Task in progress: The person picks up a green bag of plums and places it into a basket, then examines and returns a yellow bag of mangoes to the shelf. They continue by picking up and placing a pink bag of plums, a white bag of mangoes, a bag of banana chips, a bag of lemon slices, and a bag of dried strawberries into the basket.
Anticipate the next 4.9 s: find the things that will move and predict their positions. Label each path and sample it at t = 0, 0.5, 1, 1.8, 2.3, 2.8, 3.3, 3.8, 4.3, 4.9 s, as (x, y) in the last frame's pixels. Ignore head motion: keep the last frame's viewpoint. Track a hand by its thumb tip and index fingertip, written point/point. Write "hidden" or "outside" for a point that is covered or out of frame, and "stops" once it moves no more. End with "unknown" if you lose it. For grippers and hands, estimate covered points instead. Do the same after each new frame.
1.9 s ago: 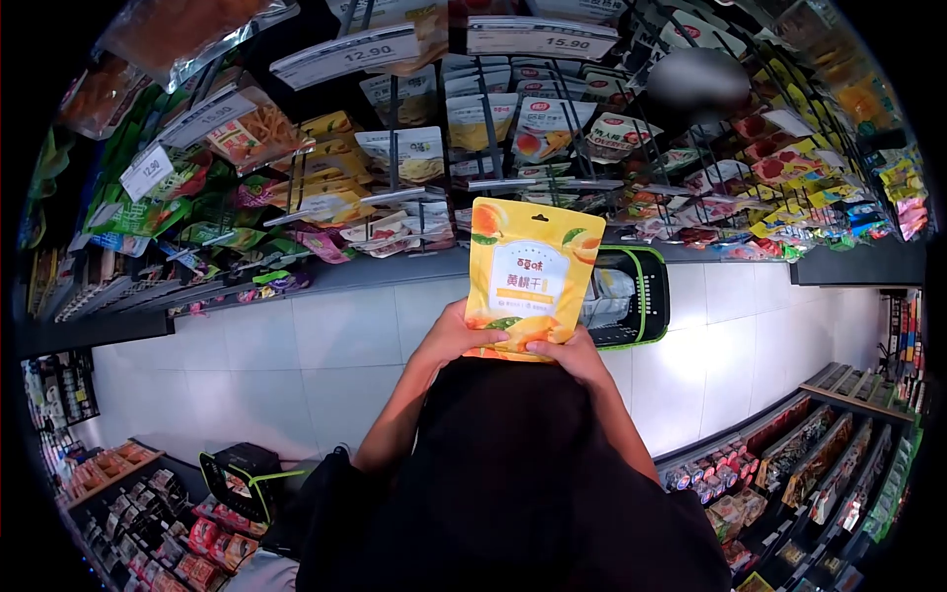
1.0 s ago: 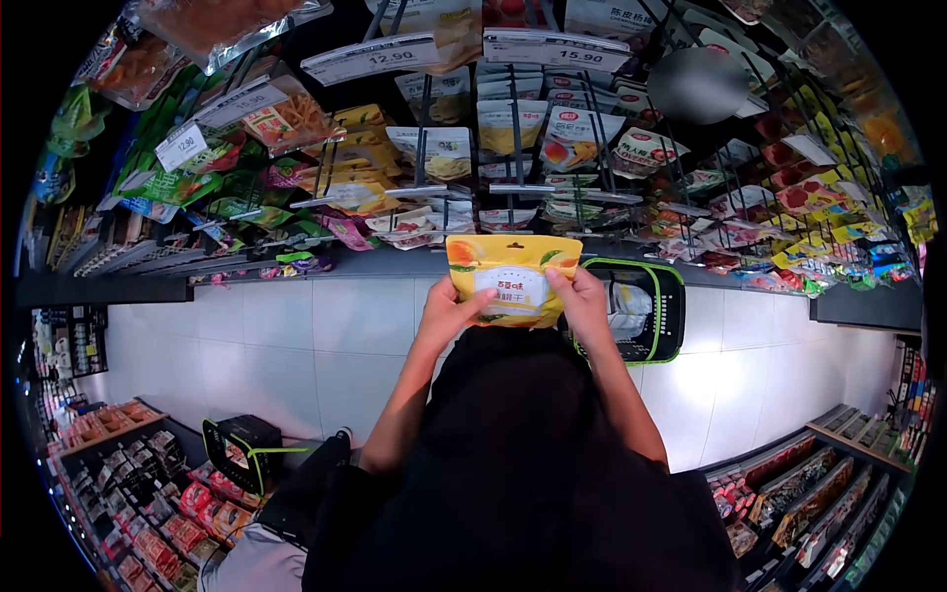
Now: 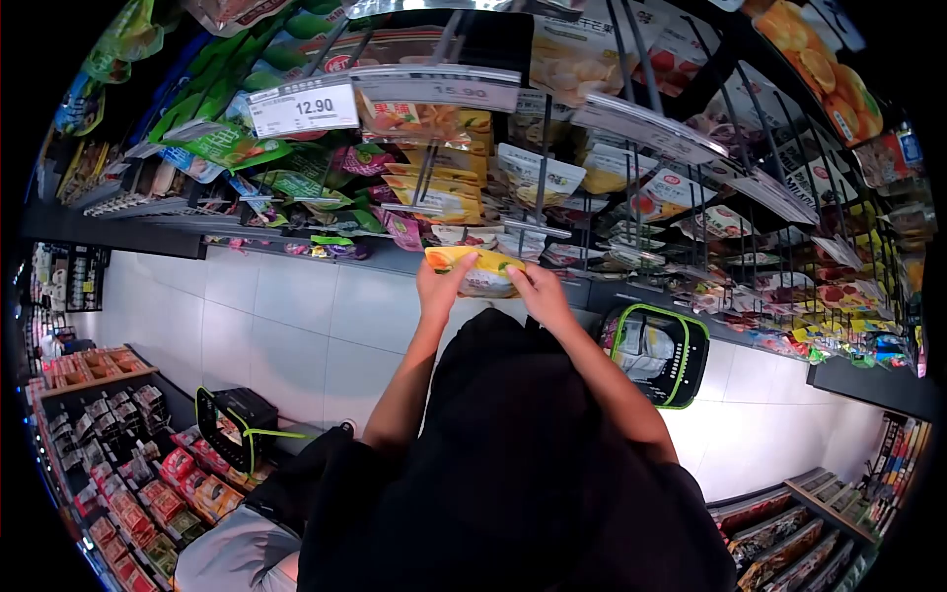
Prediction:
yellow dried peach bag: (476, 272) (434, 229) (428, 220) (434, 199) (435, 194) (433, 197) (433, 199) (445, 195) stops
left hand: (472, 255)/(458, 247) (421, 216)/(408, 210) (414, 202)/(407, 199) (420, 180)/(410, 175) (417, 178)/(399, 167) (413, 186)/(398, 179) (408, 194)/(396, 189) (443, 335)/(436, 339) (532, 383)/(521, 379) (509, 416)/(500, 413)
right hand: (510, 270)/(515, 276) (460, 223)/(464, 222) (454, 212)/(458, 215) (453, 191)/(460, 181) (460, 186)/(475, 175) (465, 195)/(472, 186) (466, 219)/(476, 207) (578, 356)/(579, 355) (630, 405)/(623, 408) (620, 348)/(619, 345)

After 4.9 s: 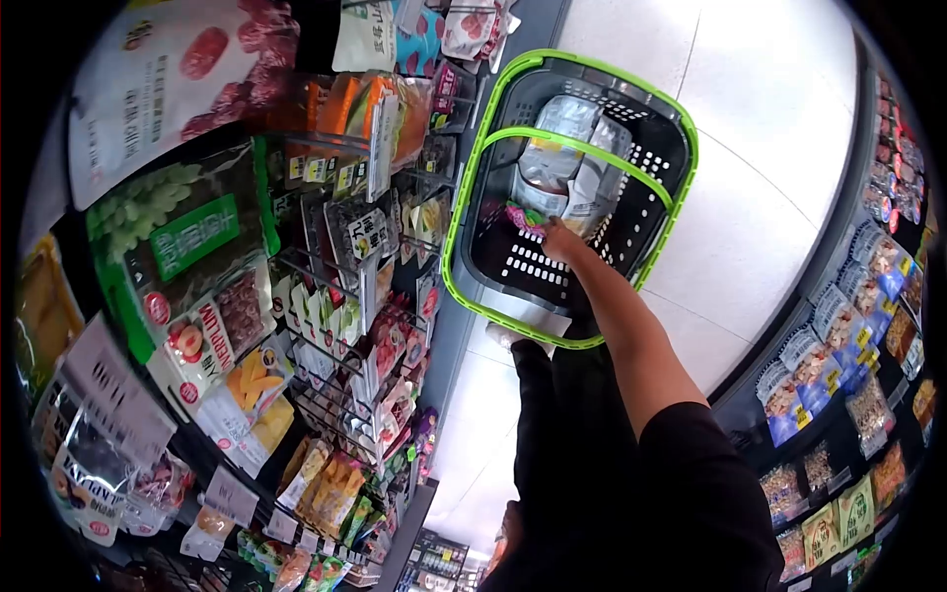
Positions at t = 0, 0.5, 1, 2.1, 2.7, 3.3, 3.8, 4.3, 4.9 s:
pink plum bag with green top: (528, 221) (527, 227) (536, 407) (416, 583) (391, 578) (382, 573) stops
left hand: (525, 506)/(520, 508) (523, 505)/(519, 506) (496, 465)/(471, 438) outside outside outside/(340, 588) outside/(342, 587) outside/(337, 586) outside/(335, 589)
right hand: (543, 241)/(543, 228) (532, 252)/(525, 233) (559, 448)/(553, 439) outside outside outside outside outside outside

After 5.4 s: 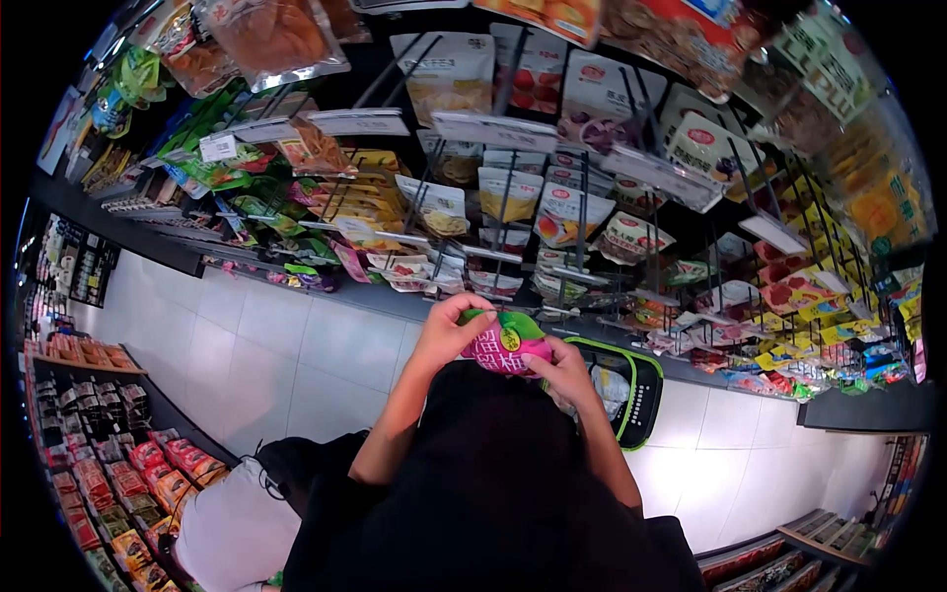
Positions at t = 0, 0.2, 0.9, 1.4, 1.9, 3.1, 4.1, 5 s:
pink plum bag with green top: (505, 342) (448, 315) (299, 258) (291, 236) (284, 229) hidden hidden hidden
left hand: (491, 316)/(492, 311) (441, 293)/(442, 287) (287, 243)/(287, 239) (280, 225)/(276, 219) (275, 216)/(269, 212) (358, 323)/(358, 326) (491, 373)/(488, 375) (541, 382)/(534, 378)
right hand: (524, 356)/(523, 351) (462, 324)/(467, 313) (306, 262)/(318, 260) (301, 238)/(309, 236) (291, 233)/(300, 229) (480, 348)/(486, 352) (547, 470)/(542, 472) (599, 479)/(594, 481)

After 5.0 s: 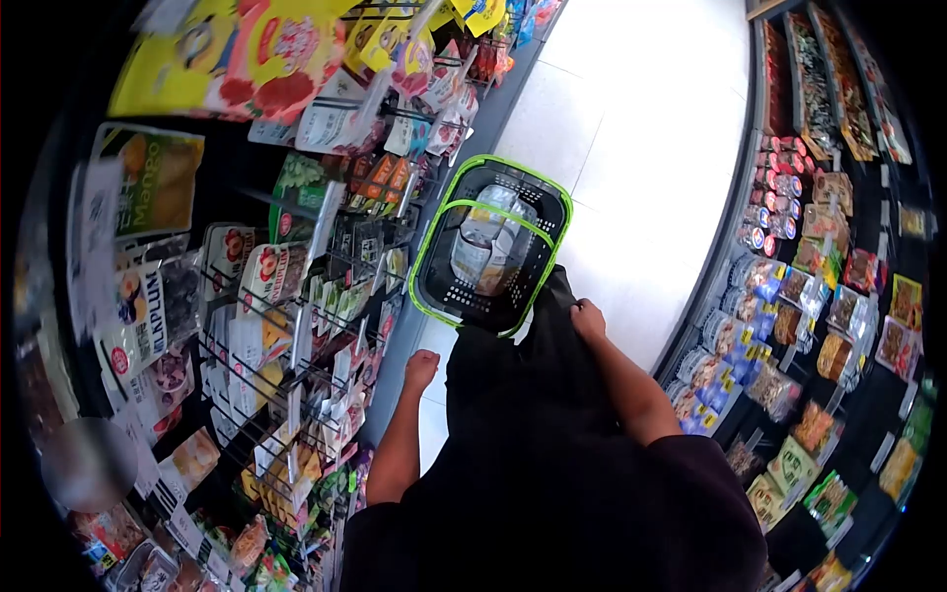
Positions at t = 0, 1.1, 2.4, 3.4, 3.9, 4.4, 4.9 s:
white freeze-dried mango bag: (497, 260) (505, 254) (525, 224) (380, 387) (384, 415) (362, 436) (373, 469)
left hand: (438, 355)/(435, 360) (502, 262)/(495, 265) (519, 282)/(517, 267) (403, 408)/(387, 370) (346, 435)/(356, 403) (421, 464)/(356, 449) (349, 486)/(337, 479)
right hand: (575, 307)/(578, 306) (579, 267)/(585, 265) (543, 219)/(528, 183) (420, 430)/(384, 408) (388, 388)/(381, 349) (404, 474)/(369, 434) (372, 465)/(370, 449)

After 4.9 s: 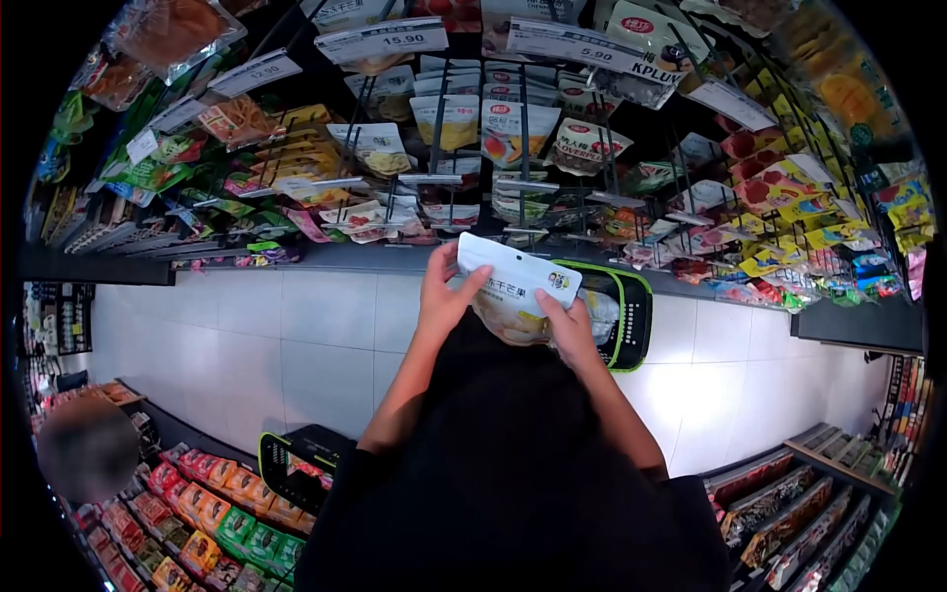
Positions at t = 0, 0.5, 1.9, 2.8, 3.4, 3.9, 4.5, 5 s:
white freeze-dried mango bag: (515, 290) (411, 243) (333, 118) (331, 113) (354, 51) (344, 52) stops
left hand: (484, 266)/(467, 247) (366, 203)/(366, 192) (283, 85)/(254, 82) (273, 60)/(256, 72) (305, 19)/(294, 31) (345, 90)/(303, 75) (404, 332)/(399, 330) (420, 357)/(415, 353)
right hand: (541, 291)/(534, 282) (426, 227)/(429, 216) (317, 94)/(328, 90) (331, 89)/(339, 82) (413, 162)/(411, 152) (517, 325)/(517, 324) (557, 349)/(555, 349) (572, 316)/(574, 321)

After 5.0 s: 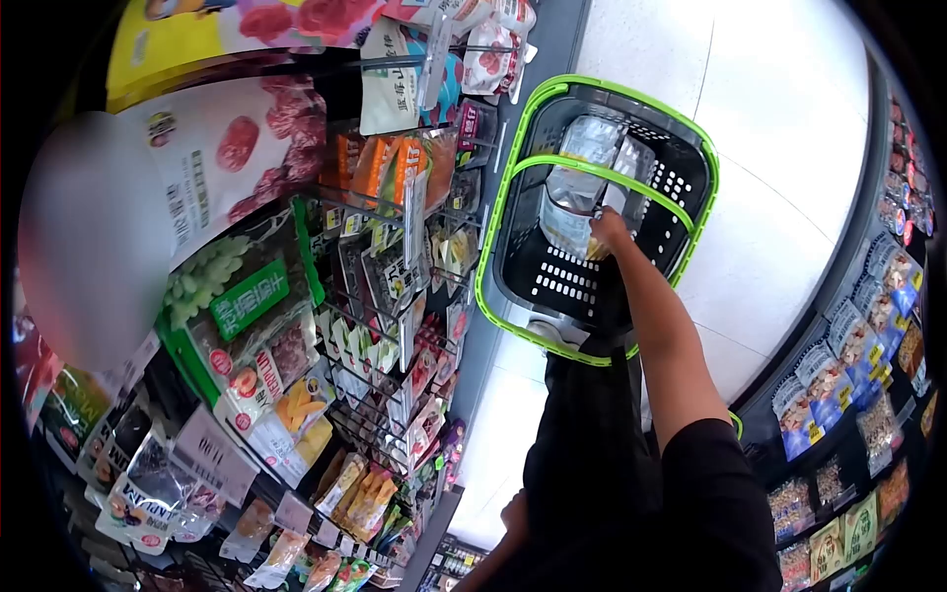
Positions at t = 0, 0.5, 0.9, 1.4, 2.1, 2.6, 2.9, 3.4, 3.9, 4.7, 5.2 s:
white freeze-dried mango bag: (608, 222) (580, 229) (538, 359) (486, 468) (401, 557) (365, 578) (328, 588) (317, 589) (316, 587) (296, 566) (296, 566)
left hand: (532, 499)/(528, 498) (534, 498)/(530, 496) (478, 425)/(506, 413) (414, 537)/(428, 508) outside/(349, 590) outside outside outside outside outside (456, 517)/(451, 511)
right hand: (588, 219)/(598, 210) (570, 255)/(568, 251) (588, 435)/(578, 423) (541, 561)/(527, 534) outside/(365, 586) outside outside outside outside (435, 533)/(433, 523) (617, 415)/(625, 404)

